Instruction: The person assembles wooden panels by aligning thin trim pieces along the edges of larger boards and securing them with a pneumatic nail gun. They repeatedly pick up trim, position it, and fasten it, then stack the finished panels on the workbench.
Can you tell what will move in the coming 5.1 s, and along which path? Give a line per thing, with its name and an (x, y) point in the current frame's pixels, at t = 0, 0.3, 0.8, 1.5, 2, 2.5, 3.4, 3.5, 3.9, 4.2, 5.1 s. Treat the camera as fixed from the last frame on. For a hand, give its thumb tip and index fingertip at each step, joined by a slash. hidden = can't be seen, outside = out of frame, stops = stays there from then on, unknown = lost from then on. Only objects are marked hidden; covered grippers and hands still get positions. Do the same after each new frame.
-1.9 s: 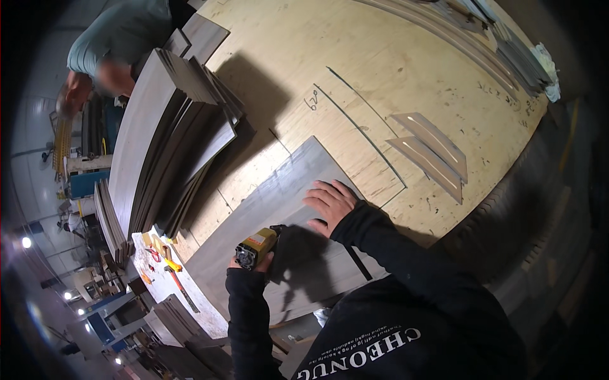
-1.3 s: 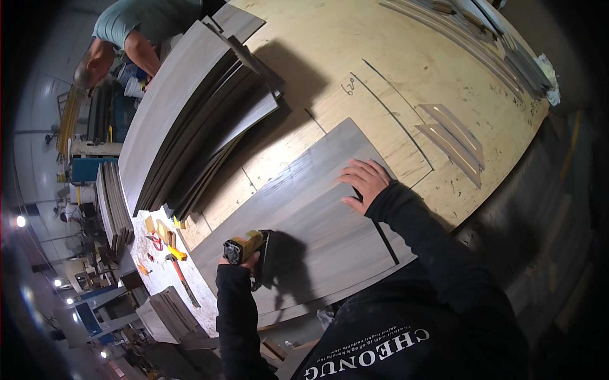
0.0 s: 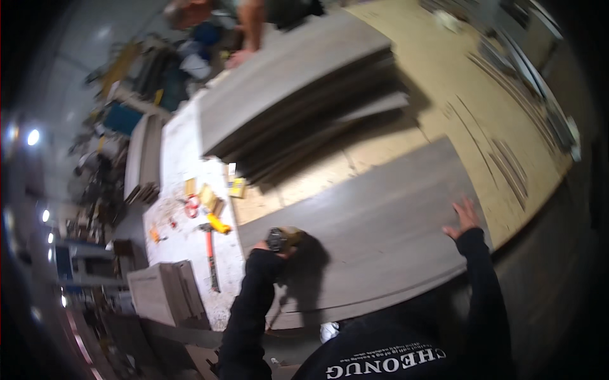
yellow pneumatic nail gun: (284, 240) (247, 262) (245, 280) stops
grey framed door panel: (362, 237) (362, 237) (371, 229) (355, 265) (379, 262) (357, 228) (364, 253) (364, 251) (360, 229) (329, 245) (153, 280)
left hand: (292, 251)/(279, 242) (252, 268)/(239, 265) (296, 248)/(279, 254) (225, 297)/(233, 293) (231, 285)/(231, 282) (229, 278)/(232, 275) (239, 304)/(249, 292) (244, 300)/(253, 288) (282, 290)/(273, 294) (252, 314)/(239, 319) (176, 295)/(168, 311)
right hand: (446, 232)/(455, 203) (449, 227)/(456, 200) (441, 200)/(458, 184) (465, 183)/(466, 171) (471, 190)/(461, 189) (447, 199)/(445, 186) (494, 189)/(484, 184) (495, 187)/(485, 180) (446, 207)/(459, 190) (422, 234)/(428, 216) (178, 275)/(181, 253)

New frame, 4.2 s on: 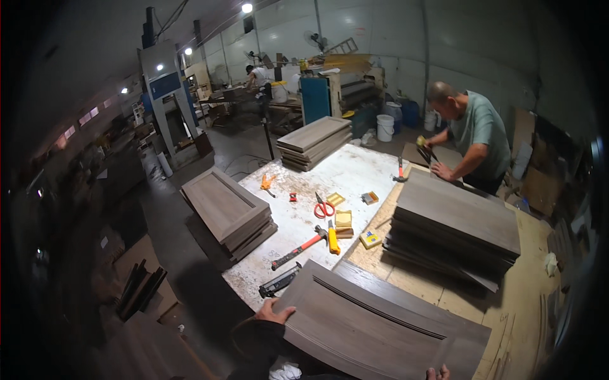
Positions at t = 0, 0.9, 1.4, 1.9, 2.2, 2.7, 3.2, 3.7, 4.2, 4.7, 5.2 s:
grey framed door panel: (376, 328) (224, 197) (233, 198) hidden hidden hidden hidden hidden hidden hidden hidden
flat grey wood board: (459, 209) (459, 209) (459, 209) (459, 209) (466, 218) (487, 216) (486, 275) (426, 348) (435, 364) (434, 355) (444, 352)
short mitred trim piece: outside outside outside outside outside outside outside outside outside (499, 374) (483, 378)
left hand: (295, 308)/(276, 300) (242, 229)/(217, 226) (234, 230)/(216, 225) (304, 293)/(306, 288) (395, 229)/(404, 207) (411, 238)/(419, 225) (389, 310)/(398, 305) (360, 372)/(371, 371) (411, 379)/(422, 354) (411, 376)/(422, 351) (469, 376)/(492, 365)
right hand: (430, 371)/(440, 365) (261, 224)/(284, 220) (268, 234)/(276, 232) (402, 357)/(399, 357) (407, 371)/(409, 371) (416, 367)/(419, 364) (439, 307)/(435, 309) (409, 378)/(401, 379) outside outside outside

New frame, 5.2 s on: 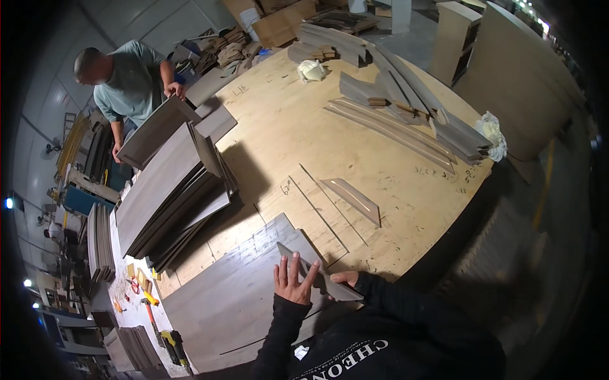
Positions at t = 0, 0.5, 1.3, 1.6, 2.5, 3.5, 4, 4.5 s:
short mitred trim piece: (319, 275) (303, 272) (320, 262) (318, 261) (320, 266) stops
long mitred trim strip: (392, 135) (392, 135) (392, 135) (392, 135) (392, 135) (358, 217) (366, 242) (361, 228)
long mitred trim strip: (397, 125) (397, 125) (397, 125) (397, 125) (397, 125) (368, 202) (372, 220) (375, 203)
left hand: (305, 282)/(305, 260) (299, 271)/(298, 269) (315, 267)/(288, 255) (316, 270)/(290, 256) (294, 294)/(272, 282) (297, 293)/(279, 279) (297, 293)/(280, 277) (305, 294)/(287, 281)
right hand: (332, 278)/(322, 287) (314, 283)/(311, 272) (324, 270)/(323, 260) (324, 273)/(322, 262) (412, 160)/(423, 137) (395, 261)/(405, 228) (425, 265)/(424, 264) (406, 284)/(417, 263)

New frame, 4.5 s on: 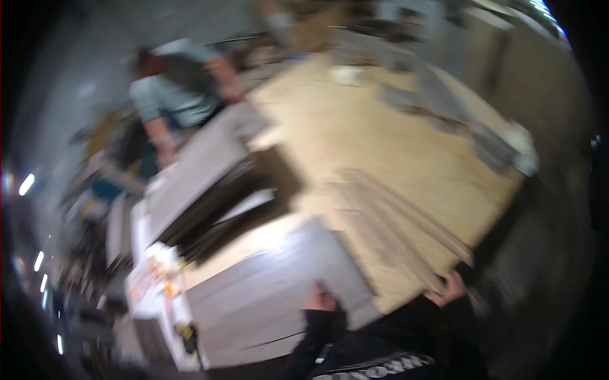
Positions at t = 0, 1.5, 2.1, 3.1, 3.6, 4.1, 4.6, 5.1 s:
long mitred trim strip: (395, 233) (205, 281) (260, 264) (286, 258) (281, 254) (276, 260) stops
long mitred trim strip: (411, 211) (411, 211) (411, 211) (411, 211) (411, 211) (397, 206) (335, 307) (338, 309)
left hand: (331, 296)/(315, 282) (203, 308)/(191, 289) (249, 287)/(242, 266) (277, 277)/(274, 262) (263, 278)/(251, 259) (263, 311)/(260, 301) (297, 320)/(300, 292) (273, 336)/(273, 317)
right hand: (430, 293)/(443, 273) (275, 355)/(262, 333) (355, 279)/(371, 264) (354, 279)/(366, 268) (365, 263)/(390, 248) (399, 243)/(411, 245) (334, 294)/(325, 282) (299, 325)/(304, 309)

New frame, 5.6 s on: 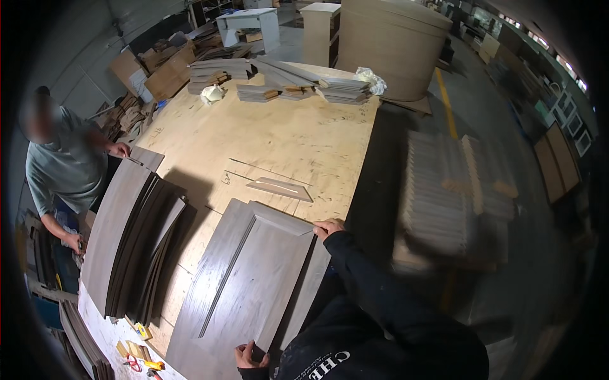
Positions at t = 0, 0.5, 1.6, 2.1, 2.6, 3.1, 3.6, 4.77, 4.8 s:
flat grey wood board: (255, 287) (255, 287) (255, 287) (255, 287) (255, 287) (255, 287) (255, 287) (251, 318) (250, 319)
short mitred trim piece: (282, 219) (282, 219) (282, 219) (282, 219) (282, 219) (282, 219) (282, 219) (255, 246) (254, 248)
short mitred trim piece: (281, 189) (281, 189) (278, 190) (252, 283) (238, 351) (206, 355) (222, 352) outside outside
long mitred trim strip: (222, 271) (222, 271) (222, 271) (222, 271) (222, 271) (222, 271) (222, 271) (215, 306) (216, 307)
long mitred trim strip: (285, 290) (284, 285) outside outside outside outside outside outside outside
left hand: (266, 355)/(251, 342) (270, 348)/(254, 334) (260, 342)/(250, 338) (261, 306)/(229, 298) (240, 352)/(231, 339) (232, 355)/(224, 362) (237, 350)/(227, 359) outside outside
right hand: (316, 229)/(318, 222) (316, 228)/(317, 226) (289, 205)/(289, 206) (286, 294)/(269, 286) (269, 322)/(273, 338) (280, 219)/(277, 203) (285, 217)/(282, 204) (266, 232)/(263, 225) (264, 234)/(261, 227)

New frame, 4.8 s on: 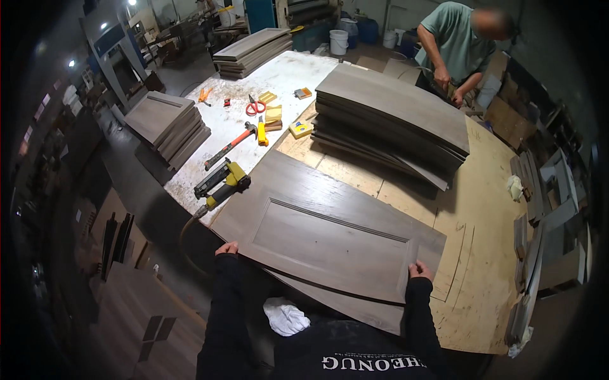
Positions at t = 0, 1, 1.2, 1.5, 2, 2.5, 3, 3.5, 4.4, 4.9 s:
yellow pneumatic nail gun: (225, 183) (225, 183) (225, 183) (225, 183) (225, 183) (225, 183) (225, 183) (225, 183) (194, 243) (201, 250)
flat grey wood board: (328, 250) (314, 236) stops
long mitred trim strip: (341, 216) (312, 206) stops
long mitred trim strip: (319, 276) (162, 215) (201, 230) (237, 242) (255, 249) (260, 251) (261, 251) (237, 232) (225, 233) (233, 243)
left hand: (235, 245)/(236, 245) (240, 270)/(236, 259) (238, 265)/(234, 255) (236, 264)/(232, 254) (235, 265)/(231, 253) (235, 264)/(231, 252) (236, 266)/(231, 255) (224, 253)/(219, 244) (187, 253)/(194, 244) (199, 260)/(206, 254)
right hand: (411, 267)/(416, 263) (247, 263)/(246, 244) (249, 263)/(247, 245) (249, 264)/(248, 246) stops

